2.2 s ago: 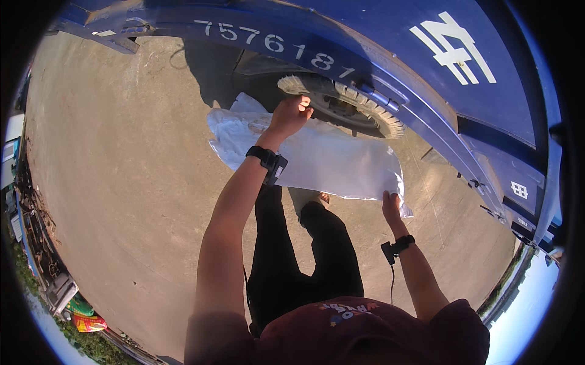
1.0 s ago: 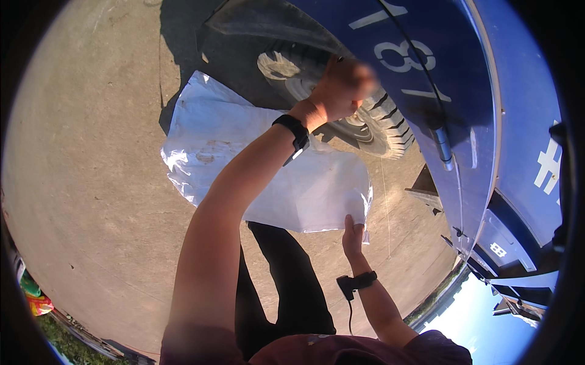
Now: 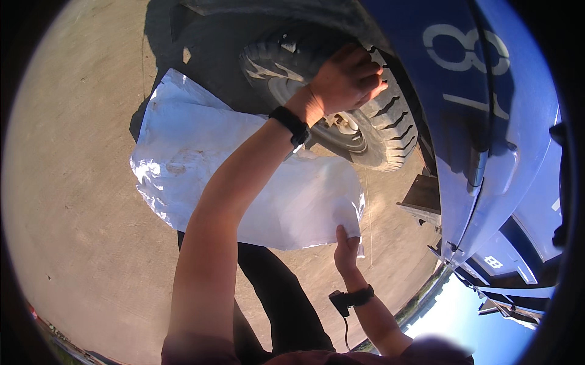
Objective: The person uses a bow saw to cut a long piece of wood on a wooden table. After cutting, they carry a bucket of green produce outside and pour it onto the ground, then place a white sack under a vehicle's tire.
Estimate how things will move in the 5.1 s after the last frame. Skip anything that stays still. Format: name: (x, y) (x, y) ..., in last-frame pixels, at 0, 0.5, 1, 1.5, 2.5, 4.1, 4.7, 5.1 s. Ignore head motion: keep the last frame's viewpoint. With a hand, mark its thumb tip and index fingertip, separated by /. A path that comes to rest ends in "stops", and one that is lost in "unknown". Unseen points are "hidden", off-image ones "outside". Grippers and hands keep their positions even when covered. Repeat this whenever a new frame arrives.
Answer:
white woven sack: (249, 175) (250, 175) (245, 176) (246, 175) (240, 172) stops
left hand: (375, 91)/(367, 85) (363, 101)/(374, 98) (366, 101)/(373, 92) (368, 94)/(379, 84) (335, 72)/(342, 61) (287, 50)/(292, 36) stops
right hand: (339, 226)/(340, 217) (336, 229)/(337, 218) (332, 230)/(334, 219) (333, 229)/(336, 218) (331, 225)/(331, 214) (326, 219)/(327, 209) (324, 217)/(325, 207) (323, 216)/(323, 206)

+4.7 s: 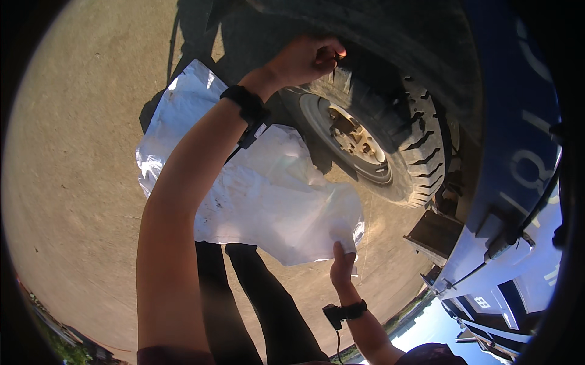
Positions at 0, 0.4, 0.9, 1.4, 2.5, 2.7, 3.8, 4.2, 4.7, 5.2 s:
white woven sack: (250, 182) (250, 185) (248, 184) (247, 185) (262, 179) (265, 178) (251, 185) stops
left hand: (333, 67)/(341, 56) (334, 66)/(342, 55) (333, 64)/(340, 58) (334, 64)/(345, 54) (256, 161)/(271, 172) (252, 202)/(264, 196) (366, 107)/(380, 100) (378, 101)/(390, 96) (372, 100)/(385, 102) (371, 100)/(382, 100)
right hand: (335, 243)/(337, 233) (335, 243)/(335, 232) (332, 244)/(333, 233) (328, 246)/(331, 236) (377, 236)/(378, 229) (390, 242)/(391, 234) (372, 137)/(395, 117) (379, 133)/(391, 120) (382, 137)/(392, 124) (382, 141)/(392, 137)

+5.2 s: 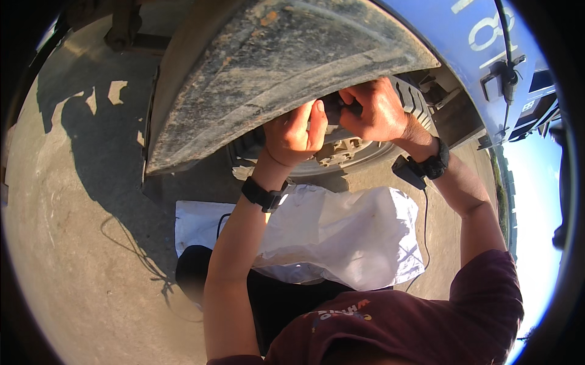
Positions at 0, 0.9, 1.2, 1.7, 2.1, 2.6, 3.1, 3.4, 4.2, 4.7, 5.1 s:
left hand: (312, 100)/(318, 91) (313, 96)/(319, 89) (313, 95)/(320, 87) (299, 93)/(305, 85) (302, 97)/(334, 106) (316, 93)/(313, 117) (343, 125)/(336, 127) (348, 127)/(335, 129) (348, 125)/(336, 123) (347, 121)/(336, 120) (344, 118)/(336, 117)
right hand: (353, 115)/(355, 104) (347, 107)/(351, 99) (343, 97)/(342, 91) (336, 79)/(332, 74) (327, 97)/(329, 93) (311, 66)/(307, 55) (332, 54)/(328, 43) (331, 53)/(329, 41) (316, 50)/(315, 38) (305, 54)/(304, 40) (304, 56)/(302, 41)

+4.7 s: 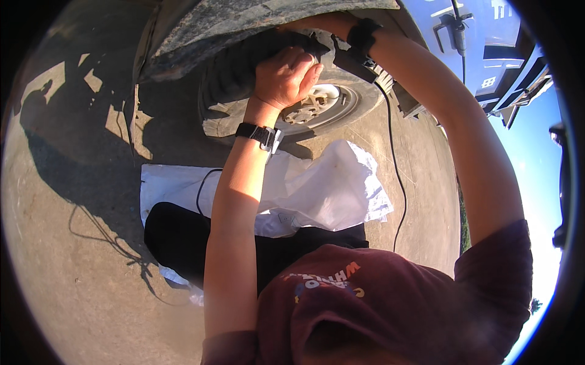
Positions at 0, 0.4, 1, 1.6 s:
right hand: (286, 13)/(284, 3) (284, 14)/(283, 4) (310, 4)/outside (309, 5)/outside

